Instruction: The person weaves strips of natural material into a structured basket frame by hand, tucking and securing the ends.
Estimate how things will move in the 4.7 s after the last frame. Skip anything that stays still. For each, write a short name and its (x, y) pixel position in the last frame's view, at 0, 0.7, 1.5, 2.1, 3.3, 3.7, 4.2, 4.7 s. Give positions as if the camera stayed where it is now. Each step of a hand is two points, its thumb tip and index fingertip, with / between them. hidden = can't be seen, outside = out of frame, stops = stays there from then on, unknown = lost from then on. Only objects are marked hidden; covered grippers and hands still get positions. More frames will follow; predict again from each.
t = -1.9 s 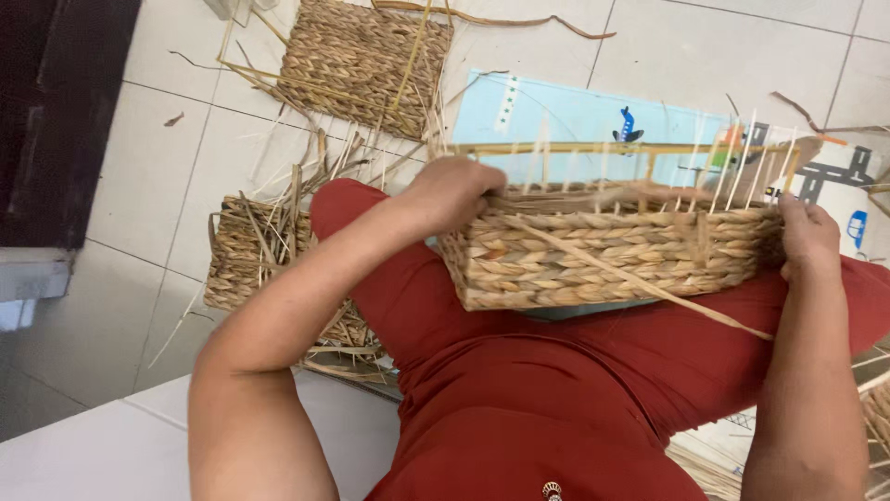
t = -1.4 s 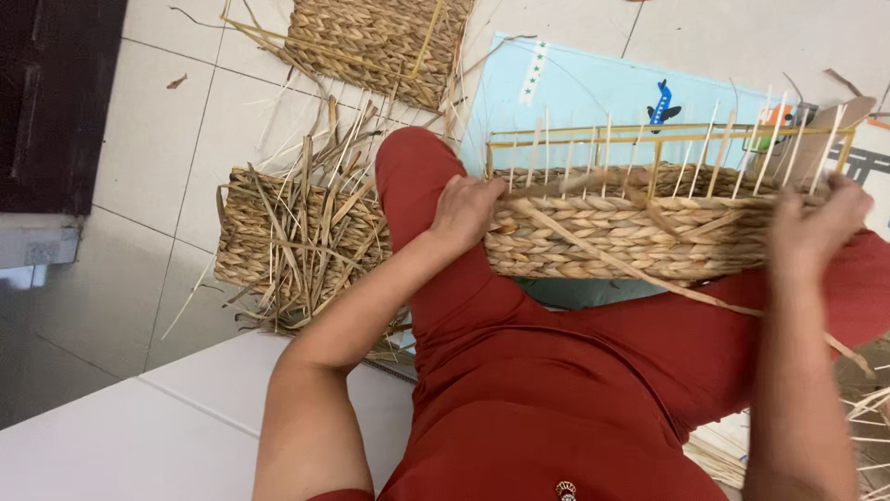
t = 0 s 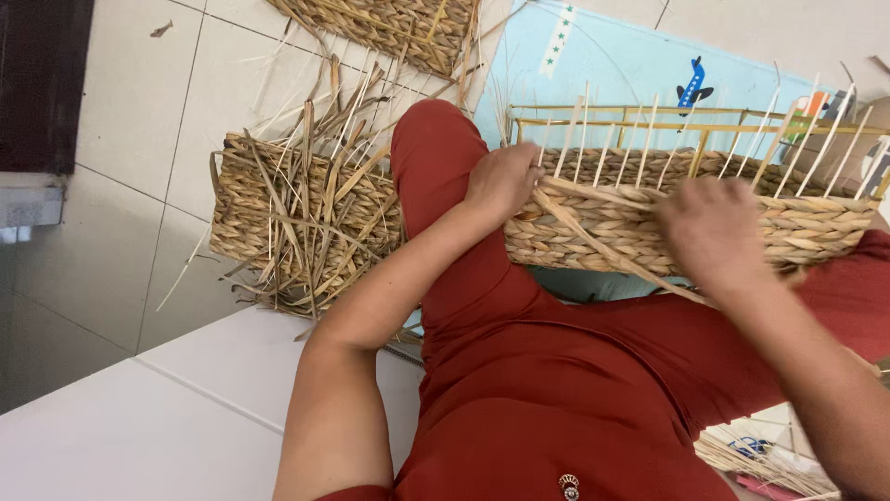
long tan dried strip: (647, 271) (693, 157) (720, 194) (734, 220) (707, 217) (719, 236) (615, 218) (637, 218)
left hand: (538, 172)/(531, 176) (551, 171)/(553, 161) (557, 172)/(549, 180) (573, 186)/(580, 176) (567, 162)/(573, 151) (576, 189)/(574, 185) (577, 164)/(576, 157) (573, 169)/(563, 170)
right hand: (678, 231)/(676, 218) (566, 179)/(573, 179) (595, 189)/(610, 191) (628, 163)/(618, 157) (603, 185)/(608, 181) (601, 181)/(605, 177) (583, 204)/(580, 190) (637, 194)/(646, 184)

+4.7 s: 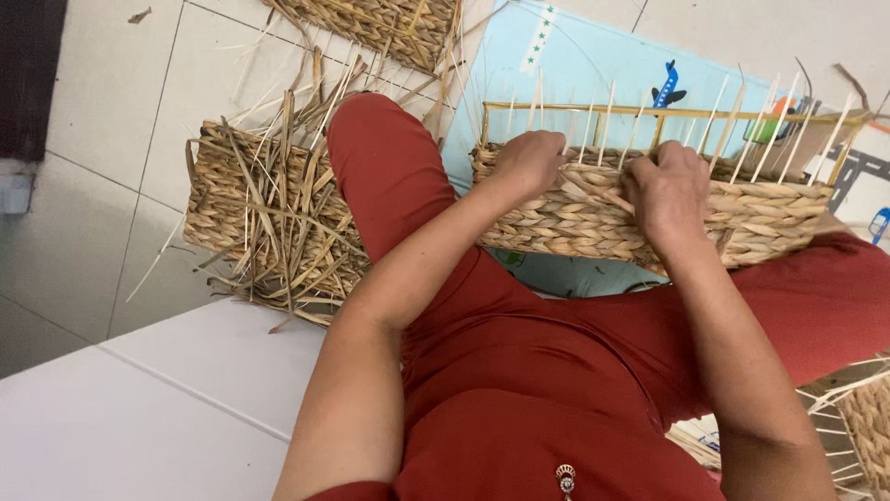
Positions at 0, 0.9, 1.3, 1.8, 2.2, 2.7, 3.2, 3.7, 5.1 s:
partly woven basket with gold wire frame: (656, 192) (635, 203) (635, 203) (635, 203) (635, 203) (648, 206) (651, 209) (648, 216) (643, 214)
long tan dried strip: (626, 206) (580, 248) (580, 248) (580, 248) (580, 248) (580, 248) (580, 248) hidden hidden
pale flat dried strip: hidden hidden (280, 114) (639, 144) (687, 158) (707, 209) (696, 212) (704, 218) (706, 224)
left hand: (563, 157)/(553, 158) (278, 172)/(278, 171) (313, 152)/(314, 160) (552, 147)/(540, 148) (525, 149)/(525, 150) (531, 163)/(524, 166) (527, 187)/(533, 181) (546, 180)/(552, 174) (558, 167)/(563, 162)
right hand: (626, 182)/(635, 172) (714, 220)/(721, 215) (671, 191)/(682, 184) (732, 161)/(736, 153) (768, 201)/(793, 167) (570, 184)/(577, 178) (538, 189)/(544, 184) (558, 227)/(575, 217) (587, 204)/(598, 199)

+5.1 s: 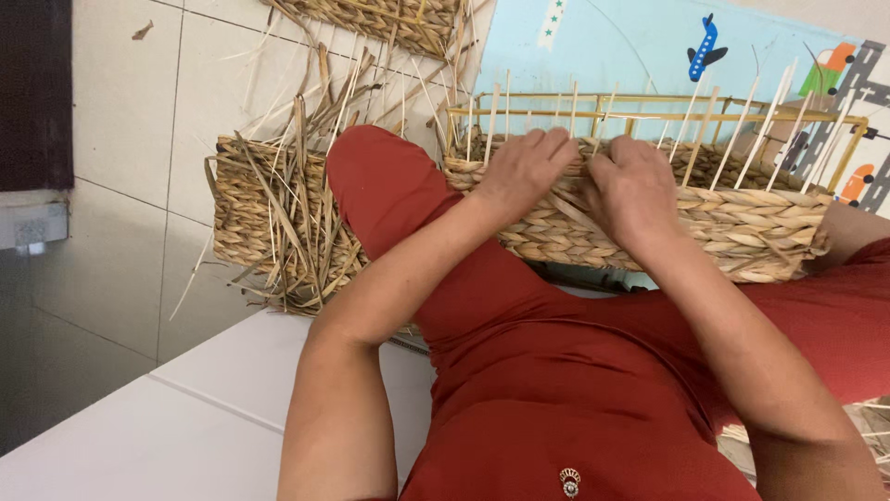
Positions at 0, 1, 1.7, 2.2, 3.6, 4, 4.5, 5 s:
partly woven basket with gold wire frame: (647, 192) (641, 187) (638, 187) (638, 190) (629, 182) stops
pale flat dried strip: (709, 202) (717, 188) (715, 233) (672, 230) (617, 225) stops
brown dried strip with thin tip: hidden hidden hidden hidden hidden hidden (316, 83) (659, 136)
left hand: (551, 152)/(555, 146) (570, 159)/(570, 162) (585, 154)/(587, 147) (584, 173)/(582, 175) (345, 83)/(353, 79) (307, 201)/(312, 202) (463, 83)/(475, 81) (484, 116)/(496, 106)
right hand: (582, 189)/(593, 183) (598, 180)/(579, 194) (583, 207)/(604, 195) (632, 141)/(618, 144) (627, 167)/(644, 169) (656, 182)/(670, 180) (564, 149)/(583, 108) (779, 170)/(783, 165)

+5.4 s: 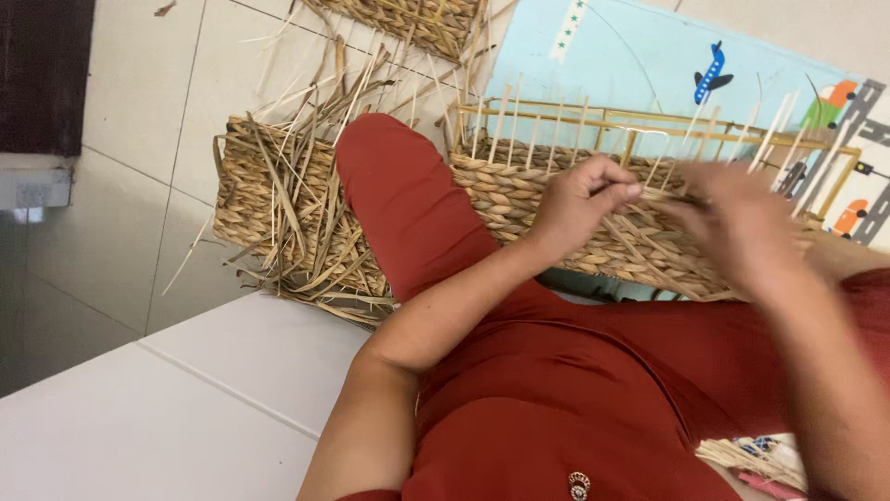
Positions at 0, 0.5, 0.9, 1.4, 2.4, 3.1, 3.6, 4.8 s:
partly woven basket with gold wire frame: (647, 209) (641, 209) (642, 207) (637, 206) (632, 210) (633, 210) (635, 207) (627, 209)
pale flat dried strip: (647, 250) (647, 250) (623, 237) hidden hidden hidden hidden hidden
brown dried strip with thin tip: (674, 199) (741, 224) (746, 231) (779, 192) (595, 147) (576, 135) (708, 208) (785, 217)
left hand: (633, 180)/(627, 186) (593, 194)/(589, 198) (592, 182)/(597, 170) (611, 185)/(607, 185) (601, 192)/(602, 196) (599, 199)/(598, 195) (630, 182)/(626, 185) (623, 196)/(623, 191)
right hand: (671, 203)/(676, 182) (608, 197)/(616, 192) (606, 215)/(621, 204) (654, 177)/(665, 174) (638, 220)/(639, 217) (660, 174)/(665, 167) (799, 218)/(796, 229) (641, 190)/(636, 197)

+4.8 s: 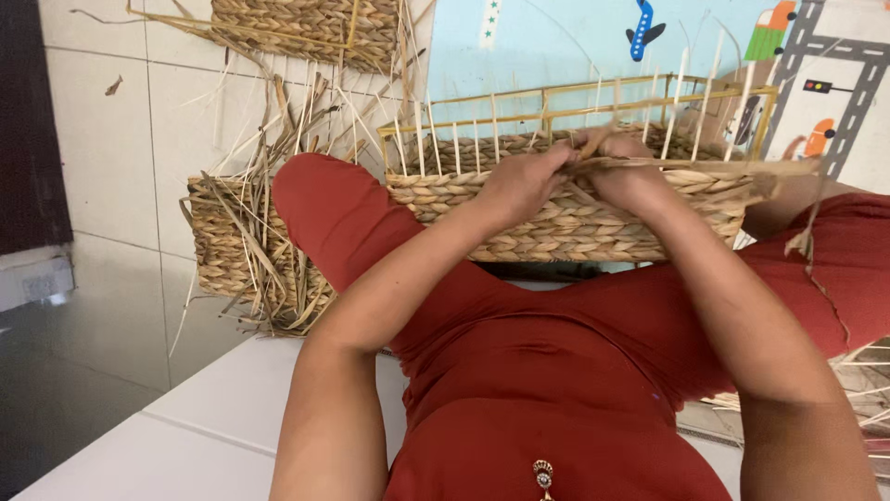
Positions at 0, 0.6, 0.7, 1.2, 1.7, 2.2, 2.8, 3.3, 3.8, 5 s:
partly woven basket with gold wire frame: (573, 188) (562, 189) (561, 186) (561, 188) (560, 190) (563, 191) (560, 189) (555, 184) stops
brown dried strip with thin tip: (723, 167) (707, 167) (698, 161) (734, 178) (732, 178) (787, 165) (688, 203) (736, 180) (740, 193) (662, 246)
left hand: (564, 177)/(563, 172) (555, 178)/(550, 179) (550, 179)/(546, 179) (559, 181)/(556, 180) (568, 170)/(572, 162) (580, 176)/(574, 176) (574, 166)/(569, 170) (572, 176)/(566, 178) (581, 167)/(579, 174) (578, 171)/(576, 171)
right hand: (583, 166)/(580, 174) (585, 181)/(578, 180) (573, 177)/(568, 173) (597, 170)/(595, 156) (584, 197)/(601, 188) (632, 158)/(647, 153) (614, 173)/(598, 179) (615, 181)/(623, 152) (618, 194)/(620, 190) (596, 185)/(601, 185)

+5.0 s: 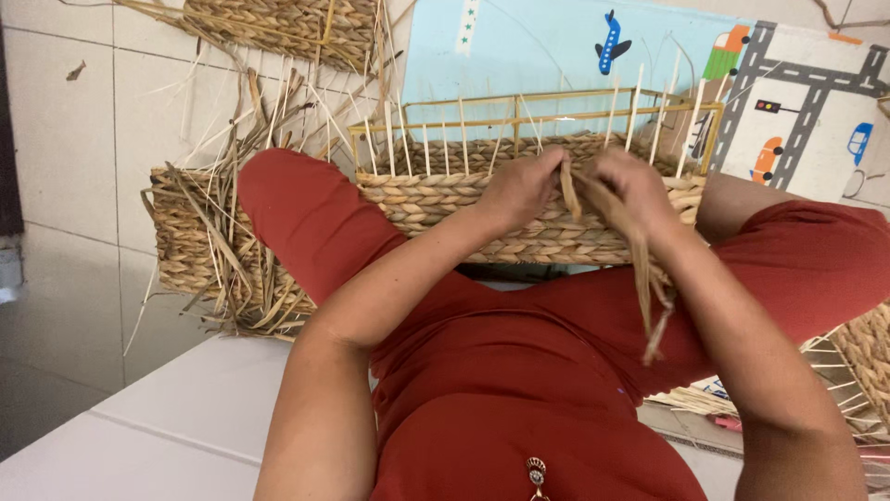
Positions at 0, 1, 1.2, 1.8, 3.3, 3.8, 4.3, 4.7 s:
partly woven basket with gold wire frame: (531, 188) (530, 188) (527, 190) (525, 195) (555, 160) stops
brown dried strip with thin tip: (640, 250) (693, 308) (694, 296) (616, 194) (695, 189) stops
wide golden dried strip: hidden hidden hidden hidden (294, 237) (300, 264) (224, 200) (373, 135)
left hand: (562, 175)/(560, 176) (586, 180)/(590, 180) (593, 192)/(594, 188) (595, 179)/(586, 185) (278, 260)/(277, 254) (317, 291)/(310, 283) (189, 216)/(199, 221) (410, 198)/(411, 193)
right hand: (579, 189)/(584, 190) (606, 211)/(618, 197) (617, 186)/(630, 183) (606, 211)/(606, 205) unknown

